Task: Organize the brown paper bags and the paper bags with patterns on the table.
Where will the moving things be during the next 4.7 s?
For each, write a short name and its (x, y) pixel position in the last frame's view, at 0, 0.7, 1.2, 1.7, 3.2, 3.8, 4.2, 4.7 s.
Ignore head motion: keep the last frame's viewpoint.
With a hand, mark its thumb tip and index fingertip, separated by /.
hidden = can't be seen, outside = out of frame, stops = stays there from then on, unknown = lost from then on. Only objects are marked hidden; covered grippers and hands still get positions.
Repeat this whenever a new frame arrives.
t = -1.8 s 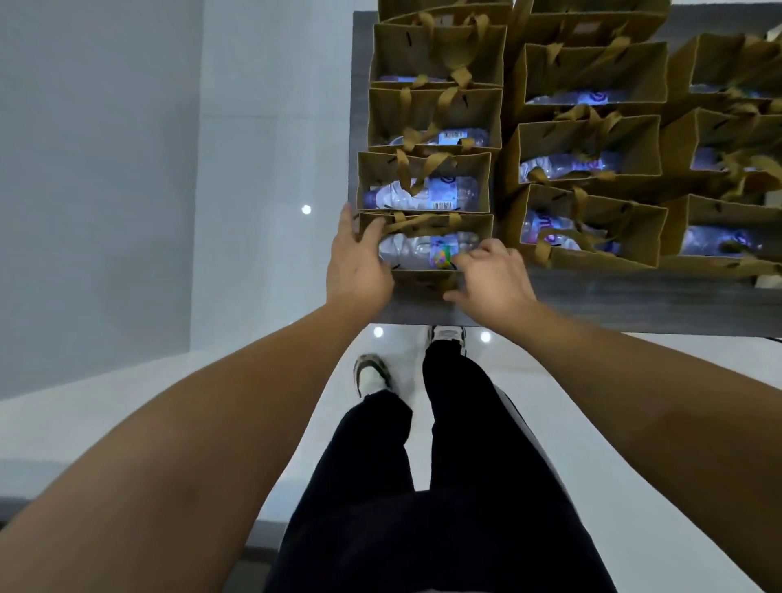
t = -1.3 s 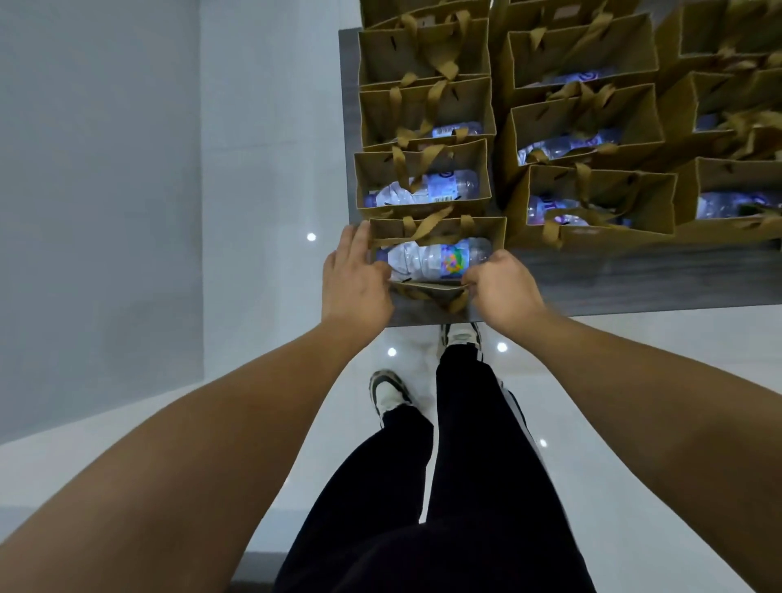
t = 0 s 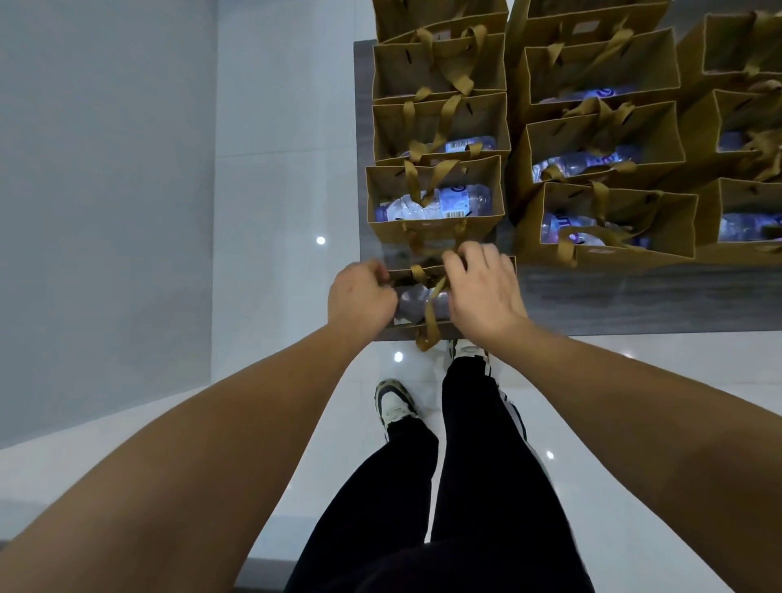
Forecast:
brown paper bag with water bottle: (428, 300) (429, 308) (430, 310) (427, 316) (416, 260) (427, 233) (432, 239) (439, 236)
brown paper bag with water bottle: (435, 199) (436, 201) (433, 199) (432, 202) (289, 219) (283, 239) (285, 276) (328, 337)
left hand: (382, 285)/(391, 278) (433, 228)/(435, 174) (422, 208)/(428, 197) (446, 227)/(449, 212) (271, 184)/(289, 178) (258, 209)/(278, 217) (271, 240)/(288, 246) (343, 307)/(350, 312)
right hand: (456, 294)/(451, 260) (474, 269)/(462, 246) (458, 255)/(461, 261) (458, 255)/(457, 264) (425, 239)/(432, 250) (422, 191)/(432, 199) (428, 181)/(435, 177) (437, 335)/(450, 286)

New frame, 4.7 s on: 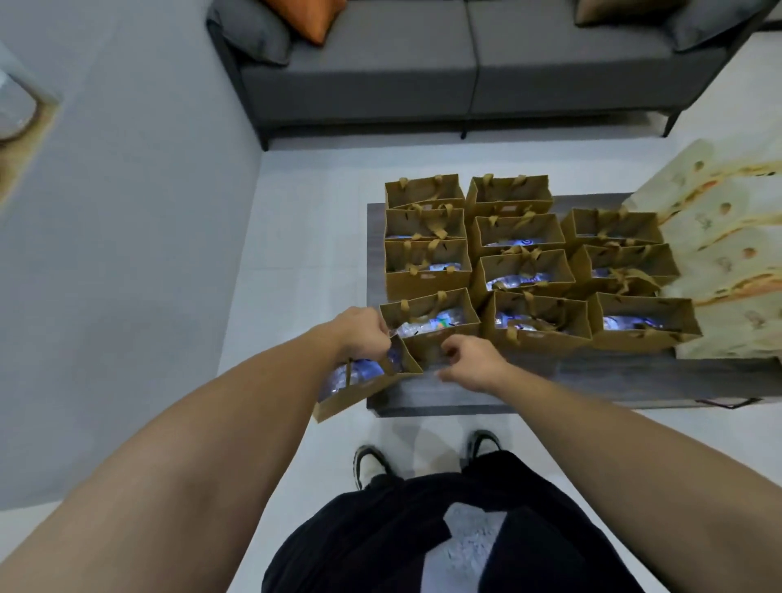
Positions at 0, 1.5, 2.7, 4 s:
brown paper bag with water bottle: (363, 377) (539, 363) (531, 361) (531, 361)
left hand: (379, 351)/(382, 355) (548, 335)/(555, 334) (388, 316)/(385, 322) (386, 284)/(387, 287)
right hand: (435, 376)/(441, 348) (578, 348)/(572, 339) (473, 316)/(477, 323) (474, 281)/(474, 287)

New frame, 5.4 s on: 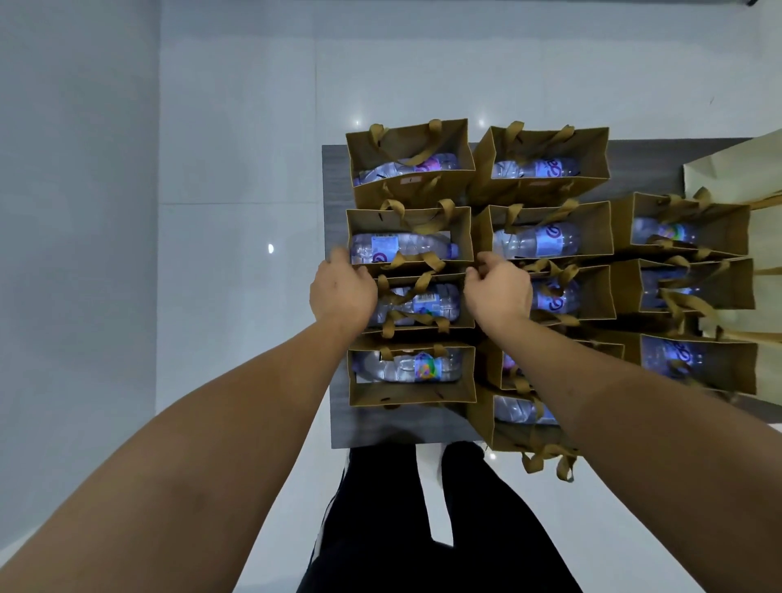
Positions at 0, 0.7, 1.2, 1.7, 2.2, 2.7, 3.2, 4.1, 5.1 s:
brown paper bag with water bottle: (525, 419) (525, 419) (536, 417) (528, 426) (653, 463) outside outside outside (759, 103)
brown paper bag with water bottle: (508, 364) (538, 365) (551, 368) stops
left hand: (359, 263)/(348, 252) (488, 316)/(477, 286) (524, 432)/(506, 408) (507, 447)/(494, 431) (660, 445)/(657, 388) unknown
right hand: (474, 265)/(484, 250) (567, 356)/(568, 333) (570, 460)/(572, 420) (569, 451)/(573, 449) outside unknown

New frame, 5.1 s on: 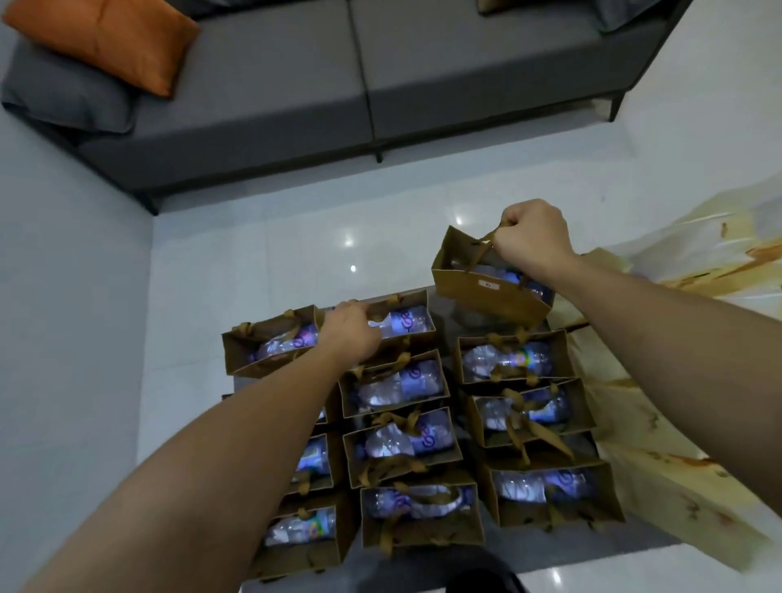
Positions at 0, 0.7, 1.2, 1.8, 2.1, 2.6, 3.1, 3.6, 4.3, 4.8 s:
brown paper bag with water bottle: (491, 279) (483, 303) (486, 311) (485, 311) (486, 311) (486, 312) (485, 312) (483, 306) (446, 312) (379, 339)
brown paper bag with water bottle: (385, 323) (386, 319) (384, 322) (385, 321) (387, 324) (390, 324) (384, 322) (393, 322) (353, 268) (290, 296)
left hand: (375, 327)/(371, 319) (419, 343)/(383, 311) (414, 335)/(420, 318) (396, 329)/(405, 328) (398, 332)/(402, 333) (397, 322)/(403, 342) (405, 335)/(393, 339) (398, 287)/(395, 307) (336, 213)/(338, 232) (257, 223)/(265, 241)
right hand: (511, 243)/(506, 249) (490, 297)/(497, 296) (483, 311)/(492, 317) (479, 313)/(485, 320) (477, 312)/(481, 320) (473, 314)/(479, 323) (472, 316)/(473, 322) (499, 298)/(502, 298) (457, 293)/(455, 295) (384, 318)/(378, 323)

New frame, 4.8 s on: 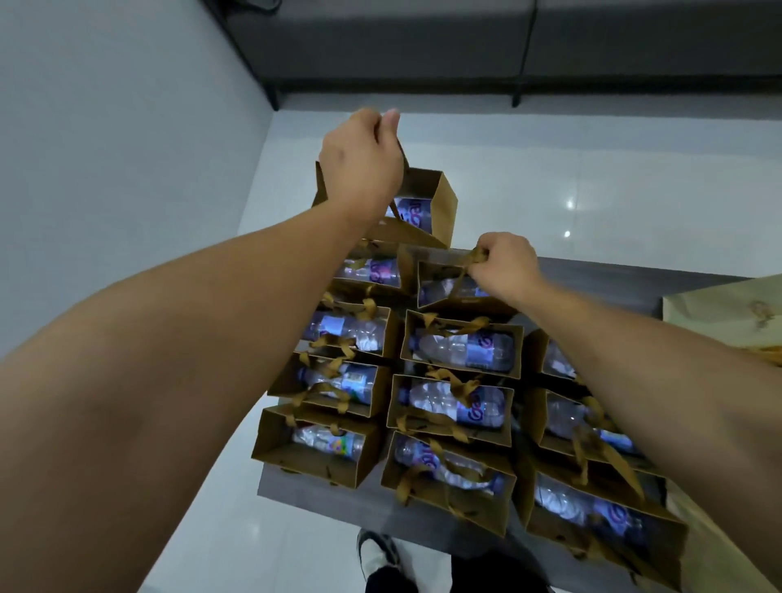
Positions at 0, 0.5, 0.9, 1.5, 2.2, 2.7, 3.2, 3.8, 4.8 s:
brown paper bag with water bottle: (393, 208) (363, 228) (282, 361) outside outside (446, 577) (446, 576) (437, 545) (437, 545)
left hand: (385, 109)/(386, 135) (353, 76)/(355, 119) (269, 91)/(264, 184) outside outside outside (432, 518)/(437, 521) (415, 502)/(417, 489) (425, 411)/(427, 412)
right hand: (479, 269)/(473, 272) (417, 239)/(443, 152) (390, 306)/(393, 303) outside outside outside (495, 559)/(489, 561) (481, 490)/(477, 488) (482, 414)/(483, 419)

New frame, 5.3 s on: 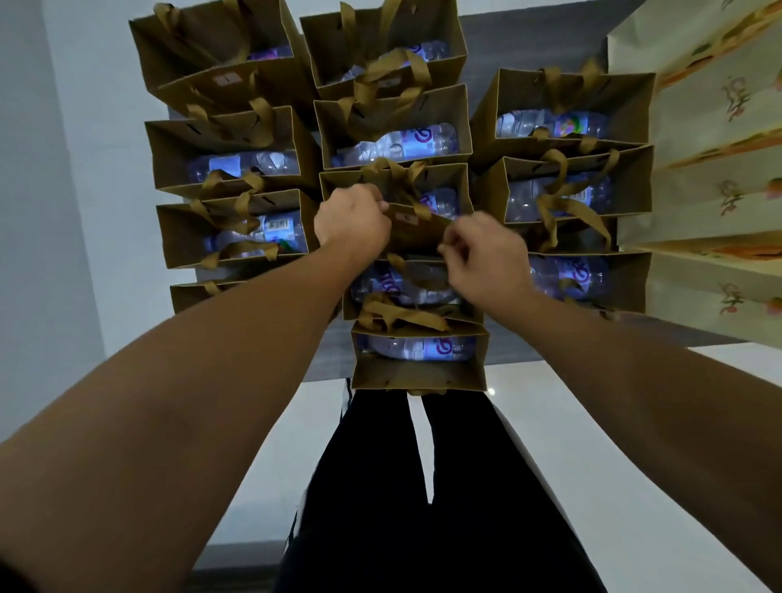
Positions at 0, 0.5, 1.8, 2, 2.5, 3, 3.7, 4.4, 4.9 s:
left hand: (378, 195)/(379, 199) (376, 213)/(376, 214) (375, 192)/(369, 189) (375, 194)/(367, 190) (391, 187)/(369, 192) (383, 185)/(371, 191) (379, 246)/(380, 241) (371, 270)/(370, 250) (365, 303)/(368, 294)
right hand: (445, 246)/(450, 240) (430, 314)/(429, 302) (421, 143)/(424, 136) (418, 127)/(416, 124) (417, 124)/(416, 124) (411, 143)/(414, 142) (430, 229)/(429, 232) (439, 317)/(435, 306) (429, 291)/(432, 289)

